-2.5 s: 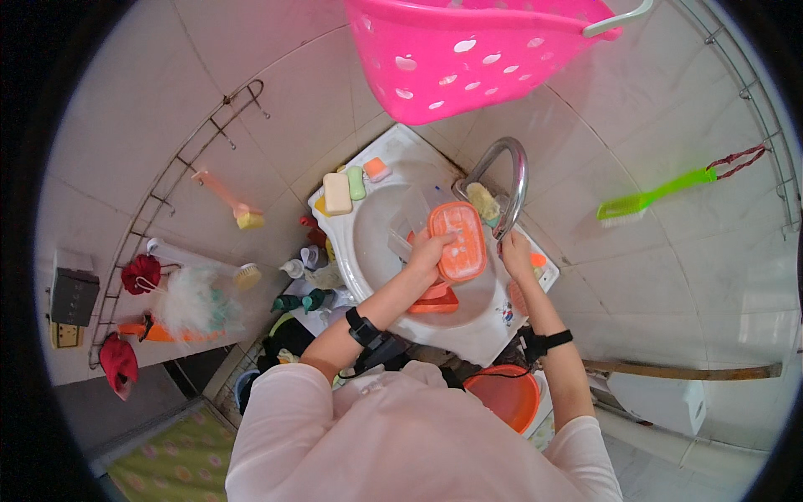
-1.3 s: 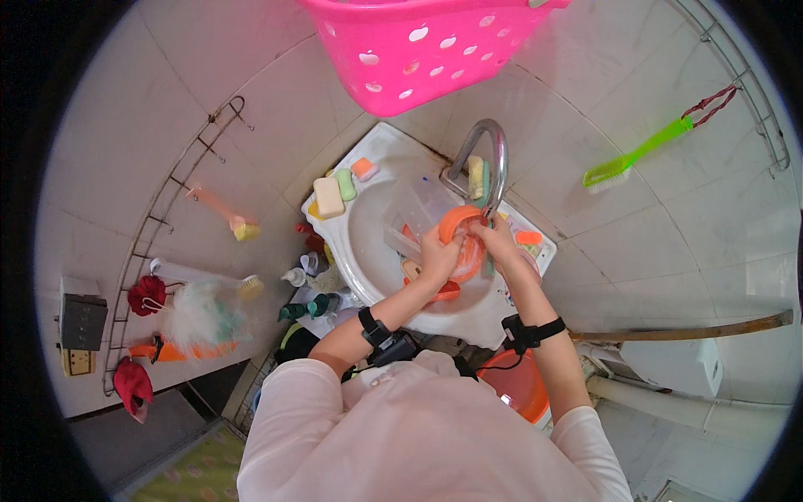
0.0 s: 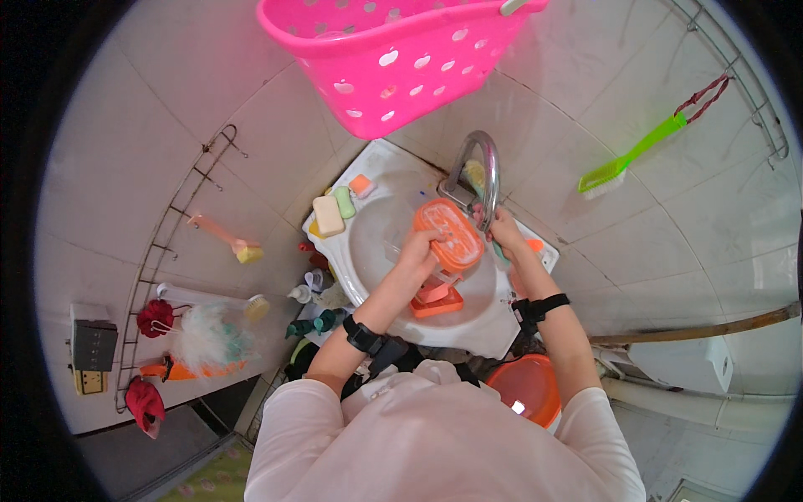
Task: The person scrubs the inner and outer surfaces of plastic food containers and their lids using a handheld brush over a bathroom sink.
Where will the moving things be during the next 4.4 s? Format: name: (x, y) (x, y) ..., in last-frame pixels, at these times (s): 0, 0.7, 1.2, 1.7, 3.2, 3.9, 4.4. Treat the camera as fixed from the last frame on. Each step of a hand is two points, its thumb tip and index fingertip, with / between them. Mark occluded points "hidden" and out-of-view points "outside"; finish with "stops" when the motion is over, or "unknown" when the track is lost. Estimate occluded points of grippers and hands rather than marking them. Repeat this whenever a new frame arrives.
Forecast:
orange plastic soap dish tray: (449, 235) (466, 227) (504, 238) (475, 233) (455, 230) (466, 239) (471, 243)
teal scrub brush with yellow bristles: (486, 206) (507, 237) (545, 234) (516, 234) (485, 247) (485, 246) (496, 248)
left hand: (443, 237)/(441, 213) (462, 220)/(449, 207) (483, 220)/(474, 211) (453, 225)/(452, 210) (448, 194)/(445, 209) (460, 193)/(456, 214) (462, 196)/(460, 220)
right hand: (474, 212)/(473, 209) (485, 241)/(486, 247) (523, 233)/(523, 243) (499, 241)/(501, 242) (499, 260)/(498, 242) (493, 266)/(484, 242) (497, 261)/(490, 242)

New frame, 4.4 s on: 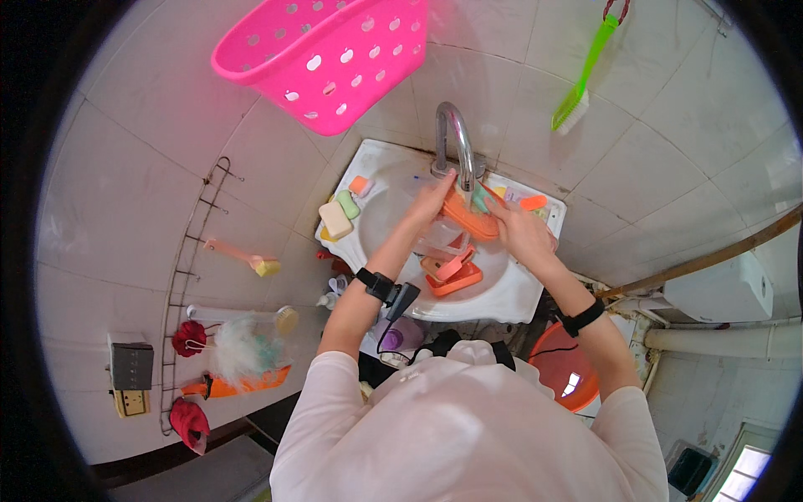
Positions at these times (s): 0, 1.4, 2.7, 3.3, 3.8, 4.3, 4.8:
orange plastic soap dish tray: (470, 212) (465, 211) (475, 231) (465, 237) (464, 231) (467, 233) (463, 226)
teal scrub brush with yellow bristles: (492, 208) (477, 210) (495, 224) (478, 239) (477, 234) (479, 236) (490, 234)
left hand: (449, 169)/(455, 193) (452, 209)/(457, 177) (462, 228)/(462, 197) (455, 232)/(456, 200) (452, 230)/(454, 197) (455, 231)/(459, 198) (449, 222)/(452, 193)
right hand: (496, 221)/(485, 205) (497, 230)/(480, 205) (508, 248)/(491, 224) (496, 254)/(484, 229) (495, 250)/(482, 226) (500, 252)/(485, 226) (499, 248)/(489, 228)

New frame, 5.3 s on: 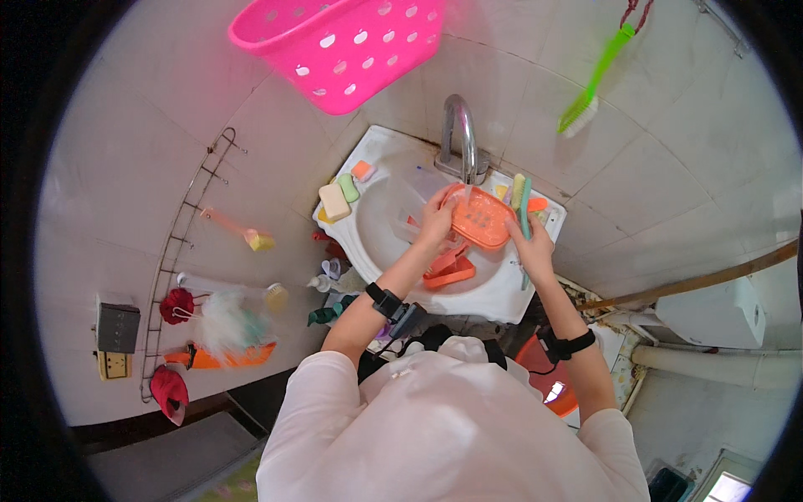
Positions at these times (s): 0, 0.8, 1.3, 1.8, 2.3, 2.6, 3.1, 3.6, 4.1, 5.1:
orange plastic soap dish tray: (481, 216) (496, 218) (468, 219) (469, 219) (464, 212) (461, 213) (468, 217) (467, 216) (439, 201) (432, 198)
teal scrub brush with yellow bristles: (523, 218) (532, 195) (512, 200) (496, 198) (467, 221) (470, 219) (481, 216) (487, 215) (501, 199) (478, 211)
left hand: (458, 198)/(459, 185) (471, 199)/(461, 204) (458, 194)/(465, 207) (451, 187)/(470, 186) (432, 177)/(464, 178) (433, 177)/(467, 179) (441, 180)/(472, 182) (440, 184)/(465, 181) (405, 170)/(430, 167) (401, 170)/(423, 162)
right hand: (512, 224)/(524, 210) (521, 203)/(520, 204) (494, 193)/(493, 204) (486, 195)/(484, 203) (483, 229)/(476, 205) (489, 234)/(479, 207) (494, 238)/(484, 209) (495, 237)/(485, 210) (504, 210)/(501, 195) (483, 210)/(480, 203)

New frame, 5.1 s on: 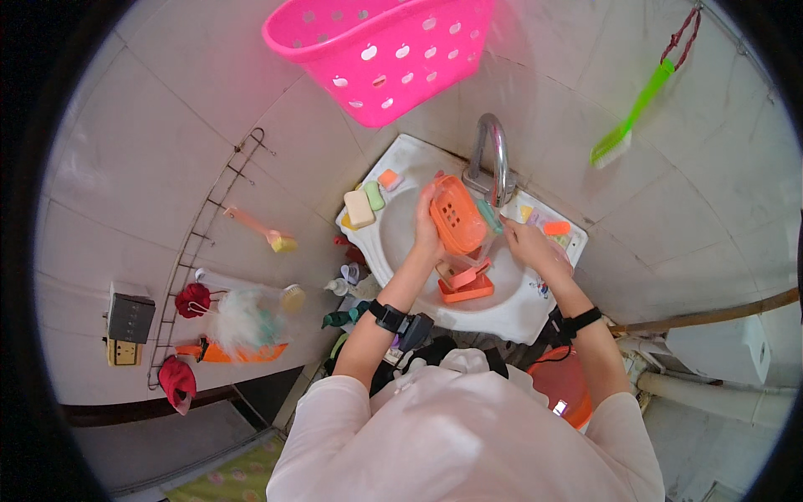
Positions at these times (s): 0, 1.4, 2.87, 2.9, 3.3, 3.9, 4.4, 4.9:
orange plastic soap dish tray: (457, 216) (456, 226) (459, 236) (458, 238) (469, 241) (473, 251) (454, 243) (450, 231)
teal scrub brush with yellow bristles: (501, 230) (476, 231) (470, 249) (468, 251) (495, 248) (493, 269) (481, 260) (478, 238)
left hand: (428, 186)/(450, 178) (424, 193)/(453, 185) (437, 196)/(460, 190) (439, 196)/(462, 190) (446, 199)/(470, 194) (452, 211)/(480, 208) (430, 204)/(457, 198) (421, 195)/(449, 185)
right hand: (506, 229)/(503, 222) (486, 252)/(476, 222) (485, 270)/(476, 237) (486, 269)/(478, 237) (500, 271)/(492, 241) (509, 280)/(500, 252) (491, 276)/(484, 245) (481, 272)/(480, 232)

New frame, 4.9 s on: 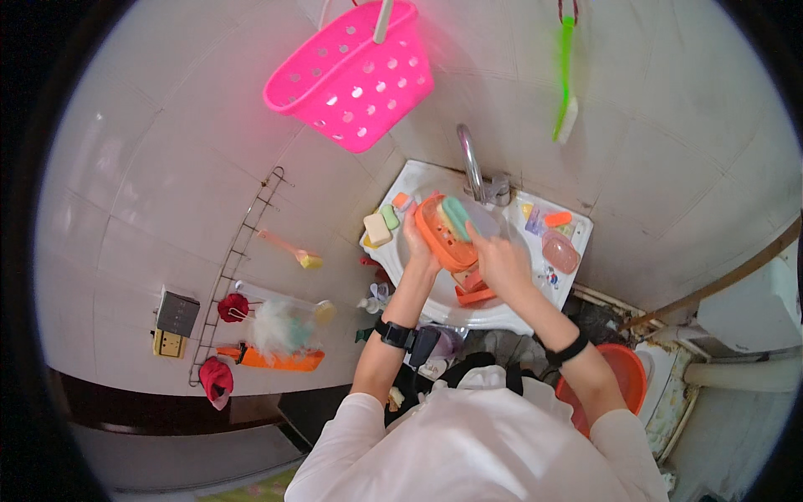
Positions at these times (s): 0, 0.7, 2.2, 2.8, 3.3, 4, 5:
orange plastic soap dish tray: (445, 232) (449, 230) (443, 226) (442, 225) (434, 207) (467, 231) (458, 231)
teal scrub brush with yellow bristles: (469, 235) (452, 247) (457, 248) (462, 251) (476, 228) (512, 258) (519, 264)
left hand: (414, 204)/(439, 192) (411, 200)/(444, 190) (407, 195)/(435, 185) (406, 197)/(433, 185) (405, 181)/(425, 170) (463, 218)/(460, 202) (454, 223)/(452, 215)
right hand: (477, 265)/(471, 229) (471, 256)/(455, 231) (475, 251)/(460, 226) (473, 258)/(460, 229) (485, 241)/(475, 220) (520, 268)/(514, 248) (526, 274)/(522, 254)

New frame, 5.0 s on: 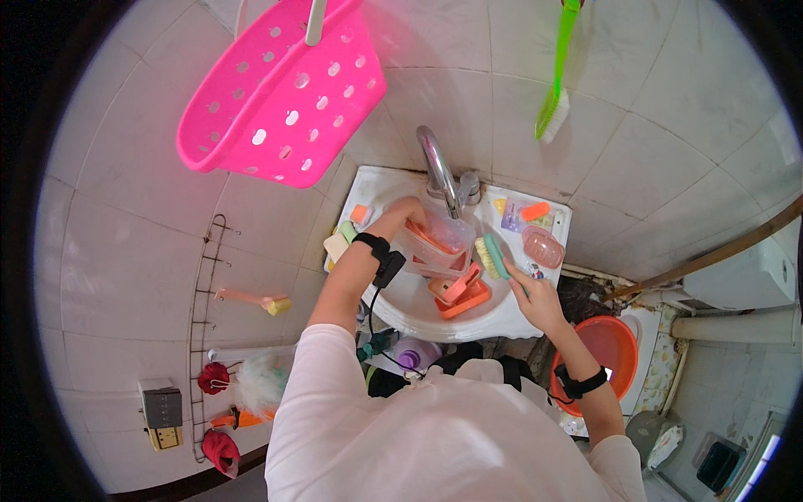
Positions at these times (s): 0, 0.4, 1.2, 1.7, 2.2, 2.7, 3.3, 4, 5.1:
orange plastic soap dish tray: (428, 236) (416, 200) (382, 197) (424, 210) (447, 225) (427, 207) (403, 216) (427, 254) (420, 251)
teal scrub brush with yellow bristles: (506, 272) (502, 271) (487, 272) (515, 276) (516, 279) (514, 272) (488, 258) (438, 266) (433, 261)
left hand: (423, 229)/(418, 219) (418, 208)/(410, 181) (386, 206)/(372, 194) (404, 206)/(417, 178) (424, 212)/(434, 201) (405, 202)/(412, 195) (394, 233)/(397, 213) (385, 241)/(418, 225) (380, 228)/(397, 207)
right hand: (515, 282)/(508, 261) (509, 280)/(502, 259) (496, 280)/(485, 257) (521, 287)/(515, 266) (524, 289)/(519, 269) (518, 281)/(512, 261) (499, 270)/(492, 250) (454, 276)/(437, 253) (455, 271)/(439, 246)

